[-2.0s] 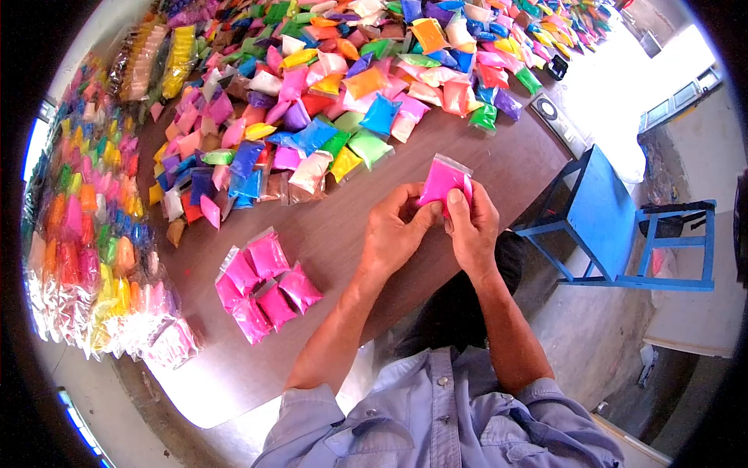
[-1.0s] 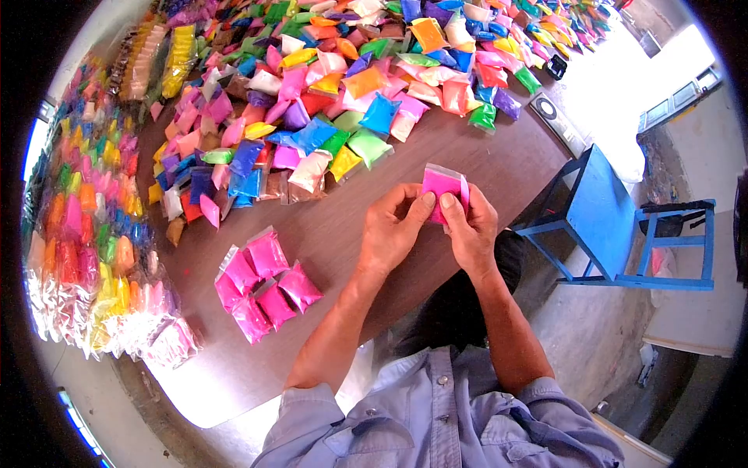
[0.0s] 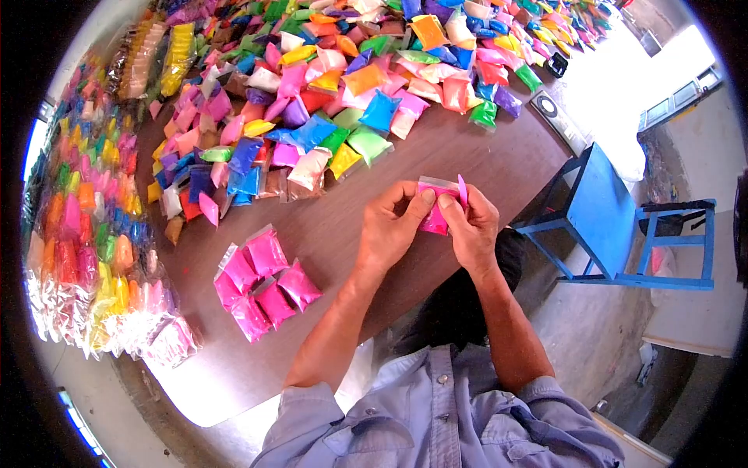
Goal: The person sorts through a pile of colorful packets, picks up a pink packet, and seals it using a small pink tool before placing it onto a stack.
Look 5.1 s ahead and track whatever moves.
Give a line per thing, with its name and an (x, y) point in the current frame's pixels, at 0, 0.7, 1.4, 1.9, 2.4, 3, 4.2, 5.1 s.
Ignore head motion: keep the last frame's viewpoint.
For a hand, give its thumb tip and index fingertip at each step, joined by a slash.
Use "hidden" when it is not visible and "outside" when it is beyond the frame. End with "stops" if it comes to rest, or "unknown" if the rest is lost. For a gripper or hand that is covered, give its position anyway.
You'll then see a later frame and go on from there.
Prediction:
pink clay packet: (436, 205) (432, 212) (432, 216) (433, 217) (434, 210) (438, 195) (451, 184) (442, 193)
small pink plastic tool: (463, 193) (459, 193) (459, 193) (460, 194) (464, 194) (469, 194) (479, 189) (468, 192)
right hand: (443, 197)/(441, 195) (441, 198)/(438, 197) (442, 195)/(438, 197) (448, 195)/(442, 199) (452, 194)/(451, 195) (461, 194)/(456, 194) (468, 189)/(465, 177) (460, 196)/(453, 192)

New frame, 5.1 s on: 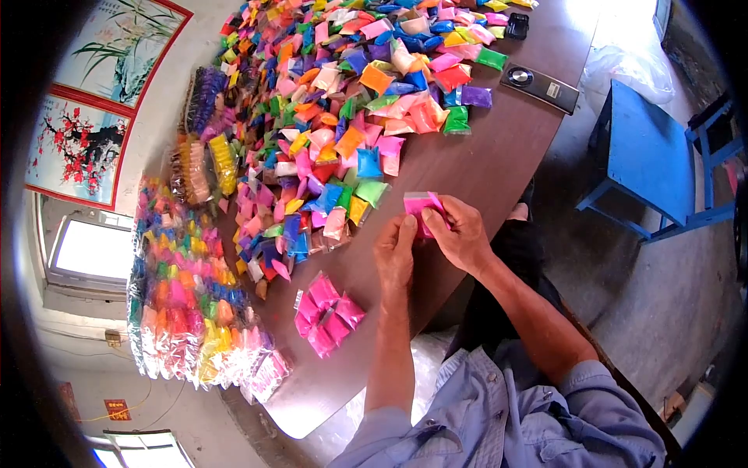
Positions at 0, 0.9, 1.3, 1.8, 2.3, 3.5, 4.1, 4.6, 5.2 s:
pink clay packet: (420, 214) (416, 218) (418, 226) (418, 233) (419, 235) (422, 236) (424, 222) (423, 216) (422, 213)
left hand: (409, 219)/(418, 219) (419, 223)/(420, 217) (412, 221)/(415, 214) (405, 220)/(411, 214) (408, 219)/(412, 216) (406, 220)/(414, 220) (408, 219)/(417, 221) (417, 221)/(420, 221) (428, 225)/(424, 220)

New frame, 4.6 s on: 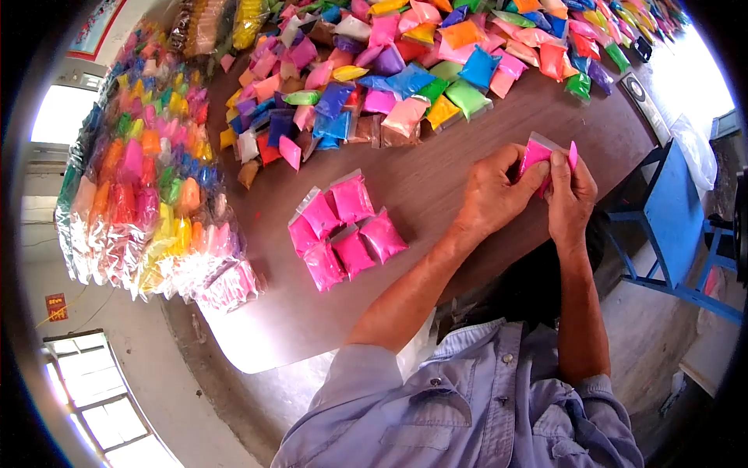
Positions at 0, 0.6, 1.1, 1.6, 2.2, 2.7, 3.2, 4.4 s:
pink clay packet: (539, 160) (540, 156) (538, 154) (536, 155) (535, 153) (534, 154) (530, 159) (526, 178)
small pink plastic tool: (573, 158) (574, 155) (575, 156) (573, 156) (572, 155) (573, 157) (567, 158) (557, 160)
left hand: (540, 163)/(535, 163) (545, 173)/(535, 164) (545, 177)/(534, 158) (543, 178)/(532, 156) (544, 177)/(532, 153) (538, 166)/(533, 159) (537, 164)/(534, 159) (522, 149)/(526, 154)
right hand: (556, 155)/(547, 152) (561, 154)/(548, 155) (561, 154)/(549, 154) (558, 154)/(547, 154) (558, 154)/(547, 153) (555, 156)/(548, 155) (548, 157)/(543, 157) (538, 163)/(535, 164)

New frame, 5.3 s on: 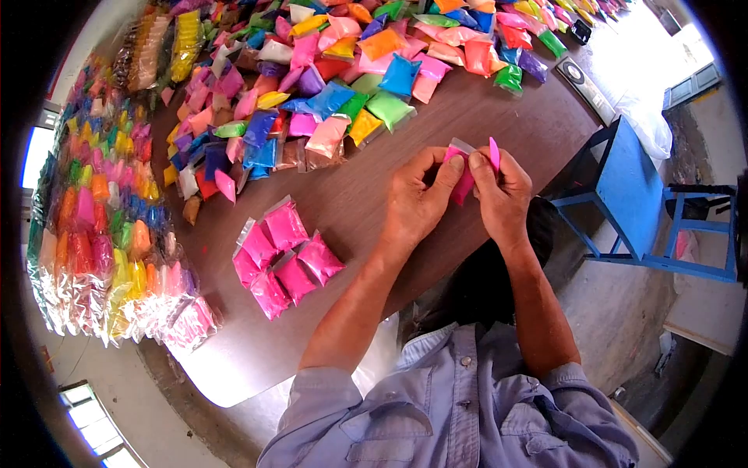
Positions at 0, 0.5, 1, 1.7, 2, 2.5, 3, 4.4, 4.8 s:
pink clay packet: (460, 172) (463, 164) (465, 159) (462, 154) (464, 151) (461, 153) (459, 162) (453, 180) (453, 179)
left hand: (458, 161)/(461, 163) (463, 163)/(461, 160) (465, 161)/(463, 159) (468, 173)/(459, 163) (470, 172)/(458, 157) (466, 168)/(459, 159) (463, 164)/(459, 161) (446, 152)/(452, 158) (443, 153)/(447, 159)

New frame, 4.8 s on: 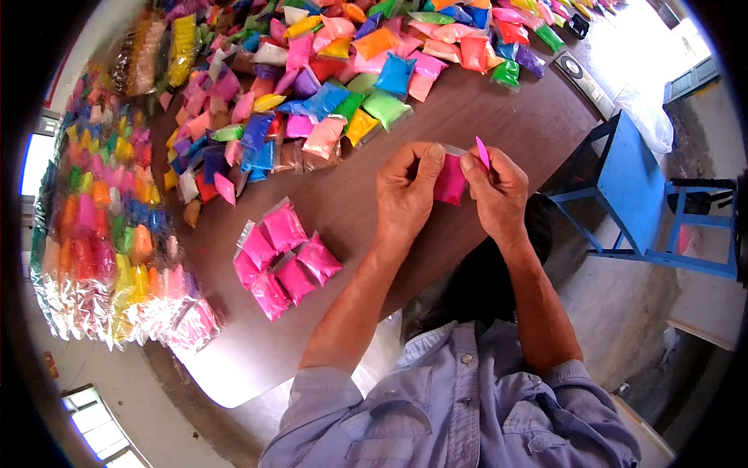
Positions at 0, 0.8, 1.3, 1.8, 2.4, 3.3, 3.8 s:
pink clay packet: (450, 178) (458, 177) (468, 175) (472, 169) (474, 163) (429, 230) (426, 243)
small pink plastic tool: (484, 153) (477, 156) (489, 156) (489, 154) (496, 146) (489, 148) (490, 207)
left hand: (439, 151)/(444, 157) (441, 157)/(446, 156) (443, 155)/(450, 154) (442, 159)/(446, 160) (452, 166)/(454, 172) (428, 228)/(407, 212) (420, 274)/(398, 257)
right hand: (465, 161)/(463, 161) (469, 162)/(468, 162) (483, 159)/(482, 159) (485, 159)/(482, 156) (489, 152)/(486, 147) (477, 153)/(465, 156) (489, 178)/(466, 180)

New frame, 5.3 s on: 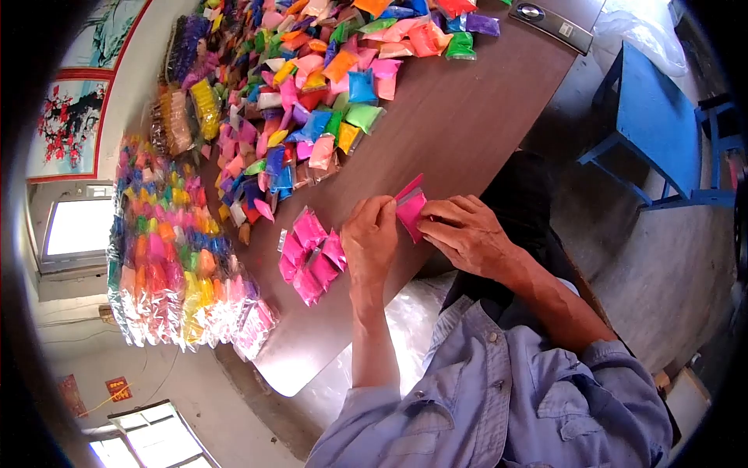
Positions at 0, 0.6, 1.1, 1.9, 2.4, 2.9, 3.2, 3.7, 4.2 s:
pink clay packet: (411, 214) (413, 212) (413, 210) (414, 200) (423, 192) stops
small pink plastic tool: (404, 192) (403, 200) (400, 211) (386, 212) (422, 204) (430, 188) (413, 183) (407, 201) (415, 197)
left hand: (390, 202)/(388, 200) (393, 218)/(391, 220) (391, 228)/(389, 228) (383, 232)/(380, 230) (416, 218)/(413, 214) (416, 202)/(413, 198) (405, 199)/(401, 197) (399, 218)/(397, 217) (405, 210)/(400, 209)
right hand: (431, 238)/(423, 230) (435, 236)/(425, 227) (433, 234)/(425, 225) (428, 227)/(424, 208) (440, 210)/(440, 197) stops

